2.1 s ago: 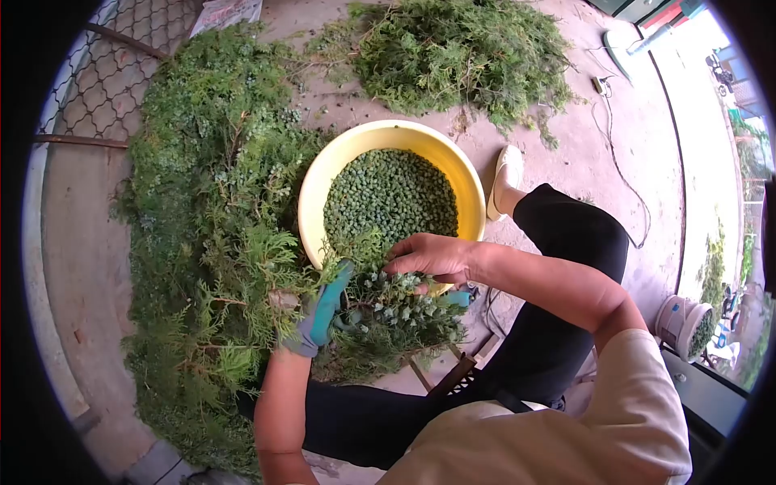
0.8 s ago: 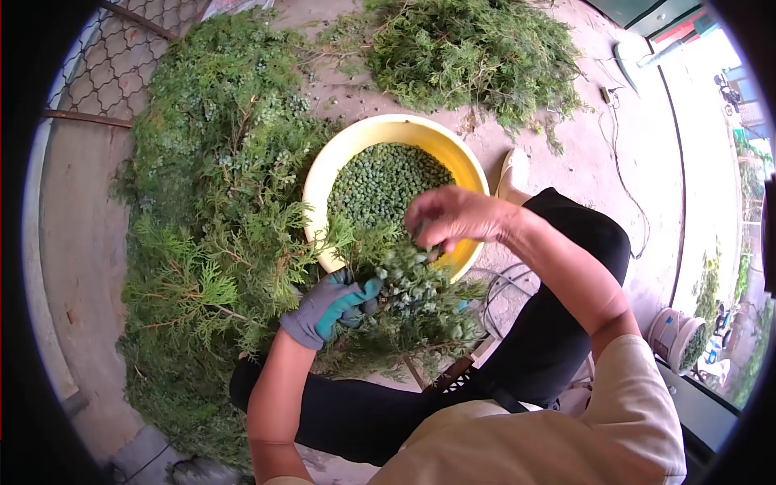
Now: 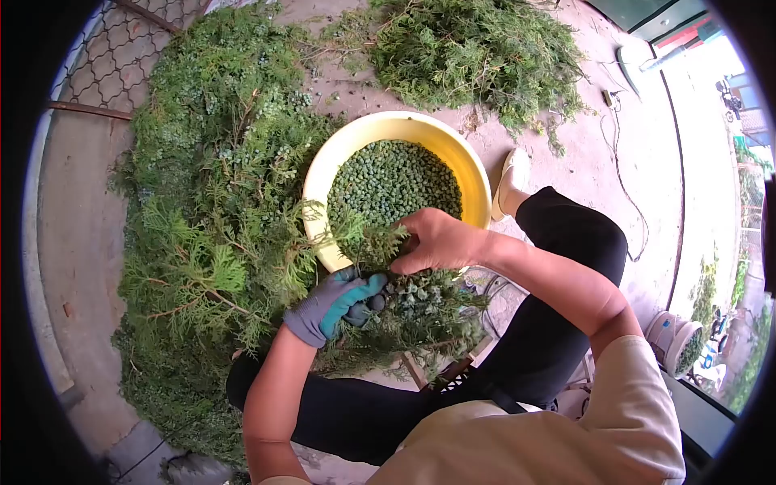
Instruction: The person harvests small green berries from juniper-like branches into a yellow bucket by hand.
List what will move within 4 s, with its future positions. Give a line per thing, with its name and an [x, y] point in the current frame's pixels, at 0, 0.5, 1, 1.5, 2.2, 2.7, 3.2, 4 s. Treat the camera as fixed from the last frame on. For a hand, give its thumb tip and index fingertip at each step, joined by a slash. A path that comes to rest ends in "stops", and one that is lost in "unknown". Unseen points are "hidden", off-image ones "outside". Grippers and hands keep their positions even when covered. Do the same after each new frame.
green juniper branch with berries: [325, 276] [315, 278] [319, 278] [308, 280] [321, 277] [316, 281] [317, 286] [322, 286]
left hand: [379, 283]/[386, 281] [356, 287]/[362, 288] [364, 288]/[367, 291] [341, 290]/[350, 291] [371, 284]/[377, 284] [361, 288]/[368, 288] [364, 297]/[369, 299] [374, 298]/[377, 295]
right hand: [399, 272]/[392, 253] [435, 197]/[426, 185] [397, 284]/[391, 266] [434, 196]/[421, 177] [394, 282]/[385, 262] [395, 267]/[391, 254] [403, 231]/[394, 227] [407, 268]/[402, 258]

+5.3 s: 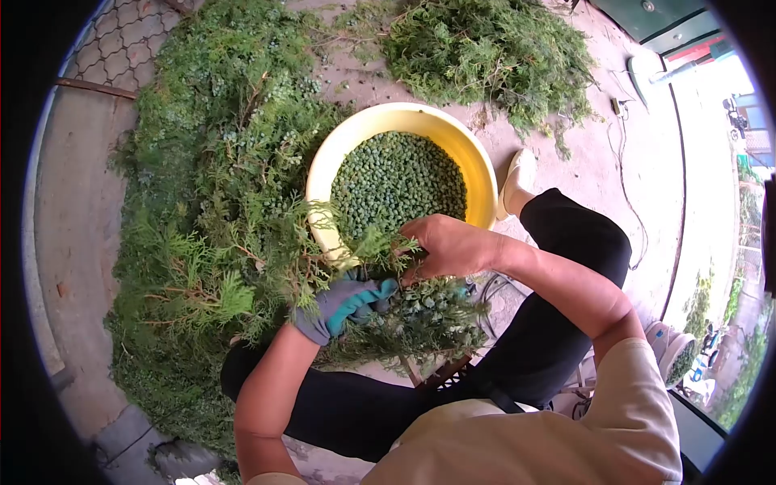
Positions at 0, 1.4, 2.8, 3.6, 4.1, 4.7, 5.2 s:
green juniper branch with berries: [333, 276] [322, 258] [317, 257] [304, 263] [311, 264] stops
left hand: [379, 288]/[385, 284] [370, 257]/[371, 263] [363, 268]/[370, 265] [344, 266]/[349, 265] [352, 273]/[362, 272] [348, 272]/[354, 267] [351, 272]/[356, 269]
right hand: [409, 280]/[406, 256] [404, 270]/[398, 243] [418, 258]/[415, 249] [406, 256]/[391, 222] [436, 259]/[431, 252] [416, 244]/[415, 237] [410, 277]/[428, 262]

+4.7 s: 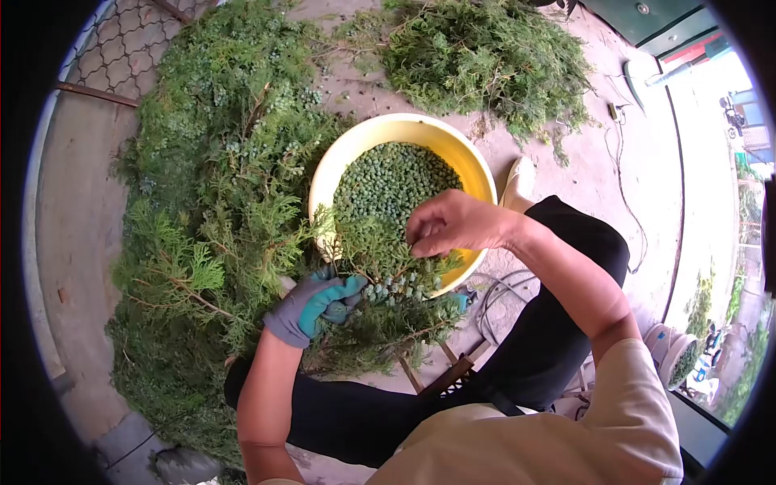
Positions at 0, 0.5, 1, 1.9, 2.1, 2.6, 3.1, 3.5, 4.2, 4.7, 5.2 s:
green juniper branch with berries: [315, 273] [317, 272] [315, 274] [321, 274] [321, 275] [304, 279] [319, 273] [309, 276] [354, 256] [346, 212] [337, 214]
left hand: [352, 280]/[358, 276] [355, 281]/[360, 278] [354, 282]/[361, 282] [363, 286]/[372, 285] [358, 279]/[365, 279] [345, 281]/[341, 274] [357, 279]/[363, 276] [339, 281]/[344, 276] [402, 269]/[400, 267] [386, 209]/[391, 208] [386, 203]/[390, 207]
right hand: [418, 253]/[417, 246] [413, 285]/[430, 270] [424, 262]/[406, 235] [393, 273]/[386, 258] [389, 275]/[384, 260] [403, 228]/[400, 232] [405, 294]/[398, 256] [435, 214]/[432, 208] [461, 211]/[461, 205] [435, 246]/[427, 245] [424, 210]/[425, 198]

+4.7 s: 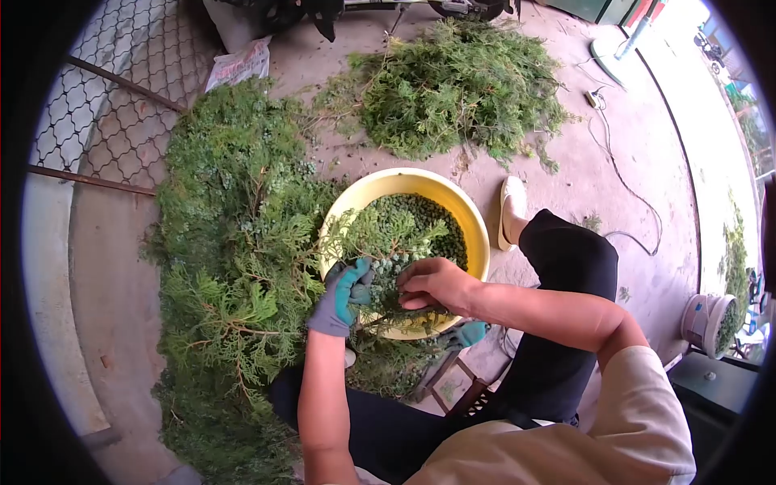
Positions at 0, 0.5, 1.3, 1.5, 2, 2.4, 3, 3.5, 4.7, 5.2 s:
green juniper branch with berries: [330, 273] [322, 275] [322, 289] [325, 287] [305, 295] [307, 297] [318, 297] [298, 305] stops
left hand: [363, 264]/[369, 263] [359, 260]/[364, 262] [362, 283]/[362, 277] [353, 279]/[354, 281] [333, 289]/[340, 291] [337, 291]/[342, 293] [351, 292]/[343, 294] [324, 296]/[329, 296] stops
right hand: [404, 288]/[400, 288] [385, 261]/[394, 249] [399, 294]/[399, 279] [410, 280]/[409, 265] [380, 300]/[375, 279] [386, 297]/[397, 297] [407, 274]/[420, 260] [392, 285]/[383, 265] [394, 286]/[399, 268] [387, 296]/[383, 274]

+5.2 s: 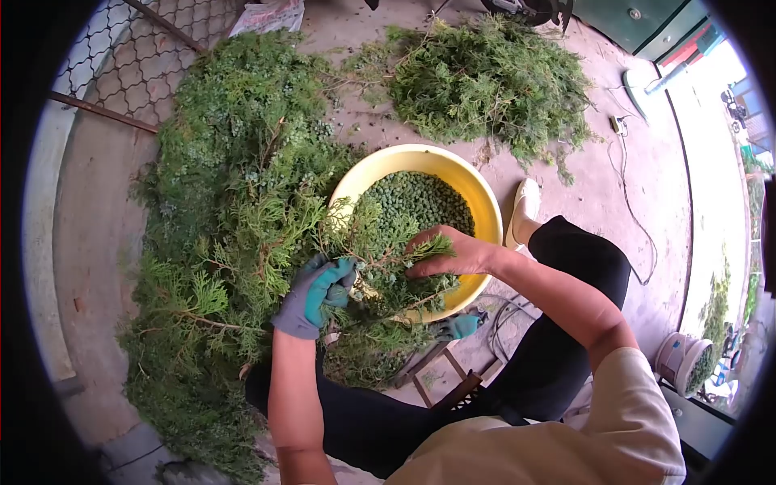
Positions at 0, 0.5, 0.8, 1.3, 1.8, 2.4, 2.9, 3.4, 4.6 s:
green juniper branch with berries: [318, 264] [319, 263] [322, 265] [336, 267] [327, 267] [315, 264] [316, 267] stops
left hand: [347, 261]/[350, 263] [345, 260]/[340, 262] [351, 266]/[346, 264] [373, 264]/[356, 266] [360, 263]/[350, 263] [341, 260]/[338, 259] [348, 265]/[341, 263] [357, 267]/[342, 269] [373, 254]/[374, 253]
right hand: [416, 272]/[410, 249] [426, 269]/[403, 242] [410, 269]/[405, 262] [438, 265]/[434, 248] [405, 279]/[397, 262] [417, 260]/[404, 244] [418, 273]/[407, 269] [424, 272]/[424, 279] [404, 275]/[392, 261]

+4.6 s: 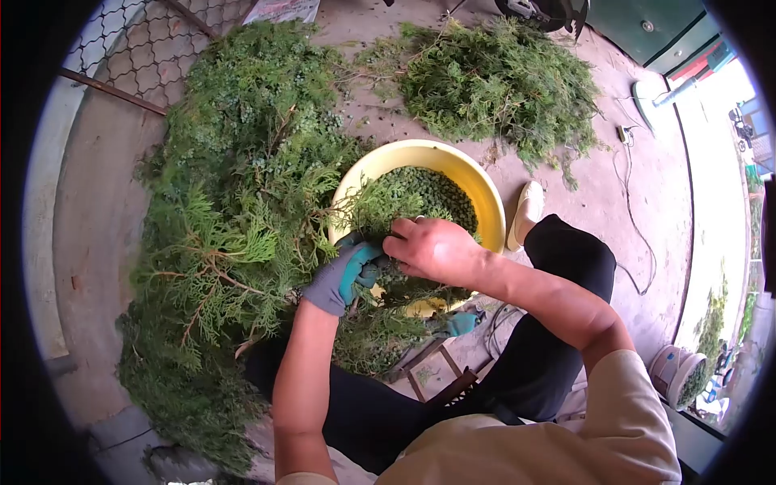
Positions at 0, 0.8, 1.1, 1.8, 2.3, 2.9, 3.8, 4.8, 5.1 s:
green juniper branch with berries: [327, 252] [319, 246] [322, 247] [327, 246] [281, 234] [309, 243] [343, 253] [355, 260] [363, 262]
left hand: [379, 242]/[380, 241] [370, 231]/[362, 236] [374, 235]/[361, 241] [378, 237]/[373, 238] [308, 224]/[309, 225] [327, 234]/[329, 239] [371, 271]/[380, 256] [389, 275]/[398, 261] [397, 284]/[409, 276]
right hand: [410, 264]/[398, 250] [395, 248]/[395, 250] [392, 239]/[391, 250] [420, 254]/[423, 261] [468, 232]/[468, 243] [406, 269]/[403, 254] [399, 233]/[397, 234] [410, 276]/[410, 262] [419, 276]/[423, 274]

